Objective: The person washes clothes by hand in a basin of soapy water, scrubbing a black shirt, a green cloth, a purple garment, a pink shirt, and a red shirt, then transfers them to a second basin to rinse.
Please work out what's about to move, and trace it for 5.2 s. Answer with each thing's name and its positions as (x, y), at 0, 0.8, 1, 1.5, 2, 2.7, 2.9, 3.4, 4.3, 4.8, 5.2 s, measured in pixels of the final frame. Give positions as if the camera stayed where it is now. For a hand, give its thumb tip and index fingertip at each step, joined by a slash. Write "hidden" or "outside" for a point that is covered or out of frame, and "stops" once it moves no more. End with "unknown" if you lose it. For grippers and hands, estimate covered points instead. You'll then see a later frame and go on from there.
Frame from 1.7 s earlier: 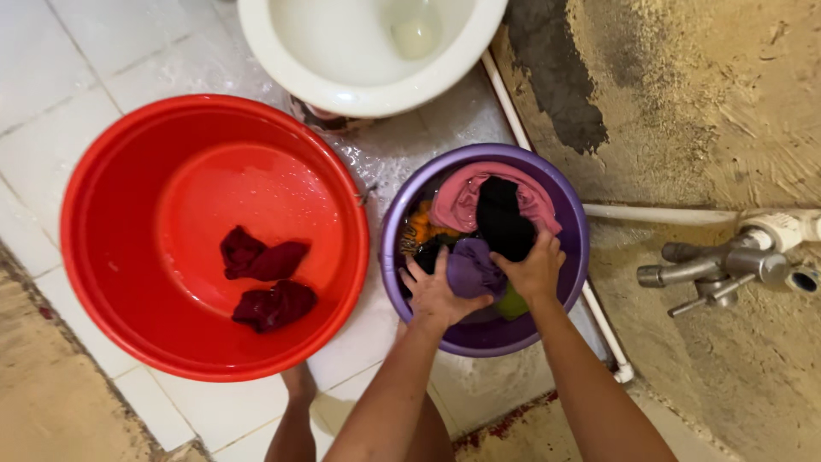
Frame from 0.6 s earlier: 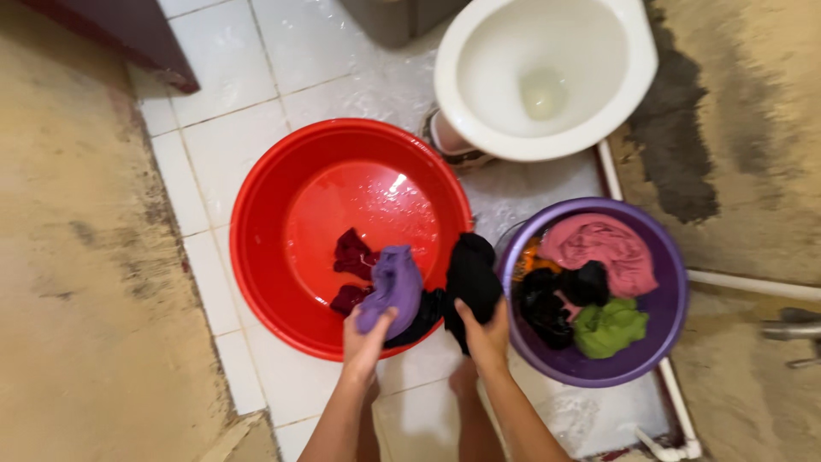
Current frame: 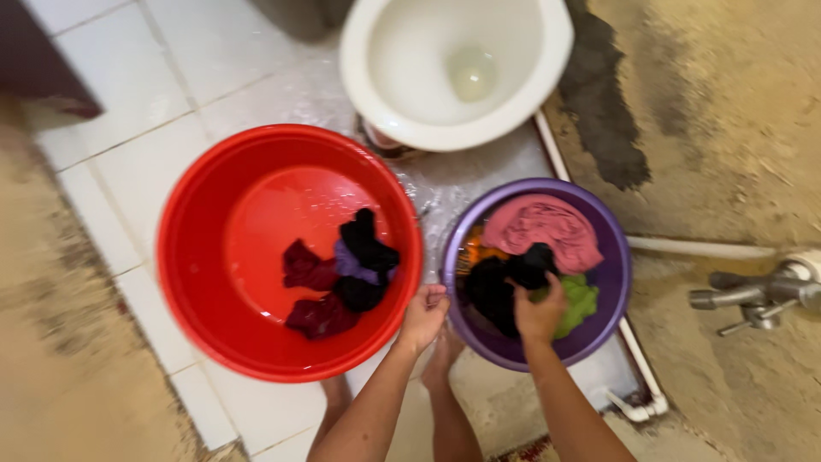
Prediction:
green cloth: (573, 303) (543, 319) (532, 319) (381, 301) (321, 253) stops
black garment: (490, 293) (485, 289) (490, 285) (315, 317) (291, 291) stops
pink shirt: (541, 228) (541, 228) (541, 228) (541, 228) (541, 228) (516, 249) (487, 284) (422, 304) (322, 301) stops
small black garment: (531, 266) (531, 266) (531, 266) (531, 266) (531, 266) (531, 266) (531, 266) (507, 268) (354, 273) stops
orange patterned cloth: (475, 250) (475, 250) (475, 250) (475, 250) (475, 250) (475, 250) (475, 250) (475, 250) (475, 250) (481, 247) (438, 279)
left hand: (444, 299)/(441, 288) (490, 297)/(475, 294) (489, 307)/(475, 295) (336, 345)/(324, 328) (423, 285)/(422, 276) (481, 238)/(495, 257) (466, 262)/(488, 268) (380, 303)/(406, 287) (362, 294)/(364, 292) (429, 279)/(436, 274) (420, 272)/(414, 257)
right hand: (516, 285)/(547, 269) (554, 328)/(547, 321) (550, 329)/(538, 316) (405, 318)/(406, 283) (498, 261)/(520, 235) (523, 269)/(534, 246) (518, 298)/(517, 274) (513, 273)/(543, 263) (463, 278)/(482, 256) (487, 255)/(506, 245) (465, 316)/(458, 276)

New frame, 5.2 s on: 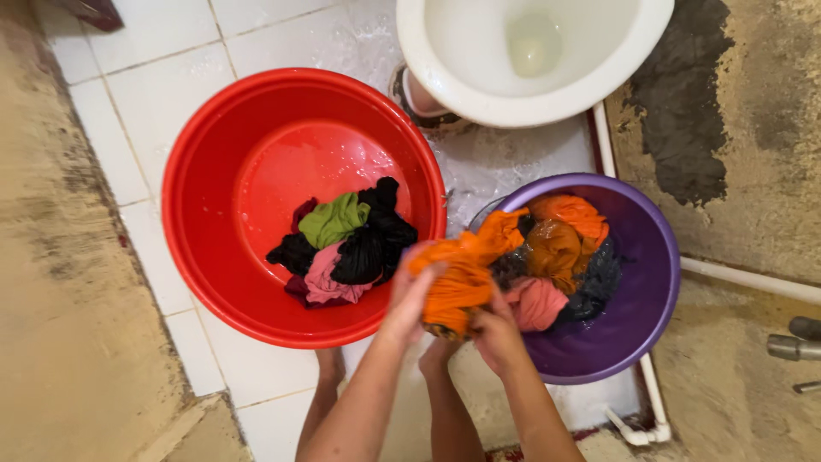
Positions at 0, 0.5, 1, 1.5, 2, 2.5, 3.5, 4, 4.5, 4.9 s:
orange patterned cloth: (459, 276) (361, 238) (390, 193) stops
salmon pink garment: (535, 303) (533, 301) (534, 311) (413, 301) (277, 270) stops
mustard orange garment: (555, 250) (555, 250) (555, 250) (555, 250) (555, 250) (557, 257) (533, 311) (355, 311) (316, 283) (316, 283)
left hand: (440, 265)/(435, 245) (361, 235)/(337, 230) (429, 259)/(433, 255) (360, 267)/(384, 267) (274, 281)/(283, 274) (484, 258)/(491, 249) (499, 248)/(512, 261) (306, 273)/(331, 270) (374, 273)/(379, 269) (449, 246)/(453, 243)
right hand: (479, 320)/(479, 274) (505, 311)/(543, 282) (535, 320)/(569, 311) (432, 331)/(453, 301) (354, 319)/(370, 289) (540, 274)/(573, 271) (542, 346)/(569, 323) (376, 324)/(383, 290) (458, 285)/(464, 264) (480, 288)/(505, 245)

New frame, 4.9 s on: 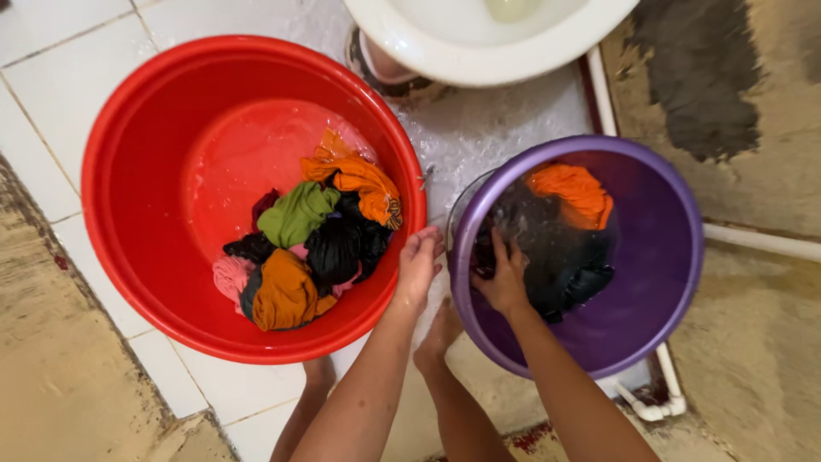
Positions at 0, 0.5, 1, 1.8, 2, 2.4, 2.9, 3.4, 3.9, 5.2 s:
plaid cloth: (489, 257) (505, 286) (385, 245) (353, 181) stops
bright orange strappy garment: (572, 194) (572, 194) (572, 194) (563, 205) (569, 207) (519, 265) (517, 279) (360, 245) (358, 216) (358, 216)
large black shirt: hidden hidden hidden (534, 268) (534, 268) (534, 268) (534, 268) (503, 278) (497, 239) (388, 393)
left hand: (432, 235)/(437, 231) (419, 260)/(427, 254) (336, 226)/(368, 217) (529, 240)/(533, 225) (535, 235)/(524, 226) (509, 244)/(521, 246) (511, 283)/(503, 264) (359, 266)/(353, 248) (406, 260)/(383, 244) (370, 292)/(417, 304)
right hand: (471, 277)/(497, 229) (529, 287)/(517, 262) (423, 252)/(419, 226) (563, 233)/(609, 201) (550, 243)/(573, 225) (532, 308)/(527, 293) (491, 269)/(497, 255) (492, 286)/(490, 279) (472, 285)/(515, 228) outside/(388, 459)

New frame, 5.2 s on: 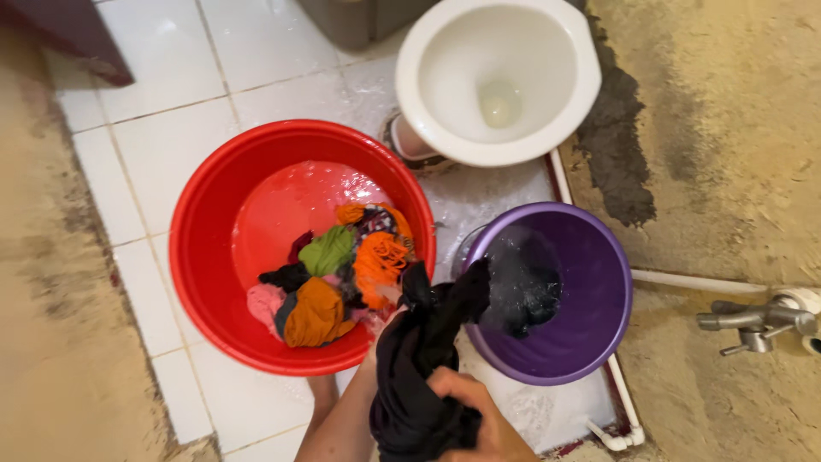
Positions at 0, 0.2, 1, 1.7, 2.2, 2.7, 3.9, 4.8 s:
large black shirt: (423, 366) (397, 352) (303, 297) stops
dark green garment: (532, 298) (532, 298) (532, 298) (531, 288) (514, 319) (524, 329) (324, 287) (324, 287)
left hand: (406, 300)/(439, 312) (345, 327)/(369, 329) (293, 306)/(263, 315) (509, 282)/(501, 269) (488, 296)/(472, 293) (500, 295)/(504, 318) (326, 291)/(319, 292) (458, 332)/(436, 321)
right hand: (437, 459)/(431, 393) (424, 411)/(426, 352) (380, 316)/(388, 288) (499, 303)/(505, 269) (514, 321)/(519, 305) (528, 347)/(528, 336) (357, 312)/(359, 291) (596, 285)/(619, 266)

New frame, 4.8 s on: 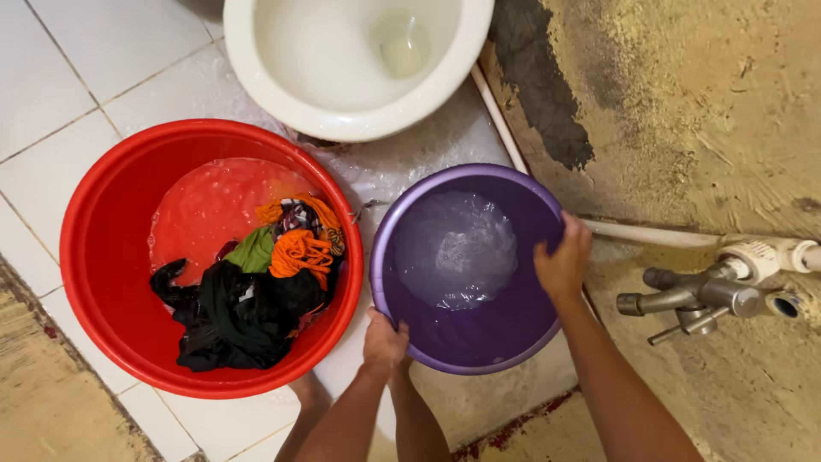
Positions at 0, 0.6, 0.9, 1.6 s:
purple plastic bucket: (472, 268) (454, 273) (451, 273) (384, 304)
left hand: (401, 323)/(377, 314) (375, 225)/(375, 200) (367, 264)/(340, 256) (305, 288)/(296, 283)
right hand: (543, 243)/(565, 216) (530, 311)/(547, 303) (532, 292)/(551, 283) (472, 313)/(477, 302)

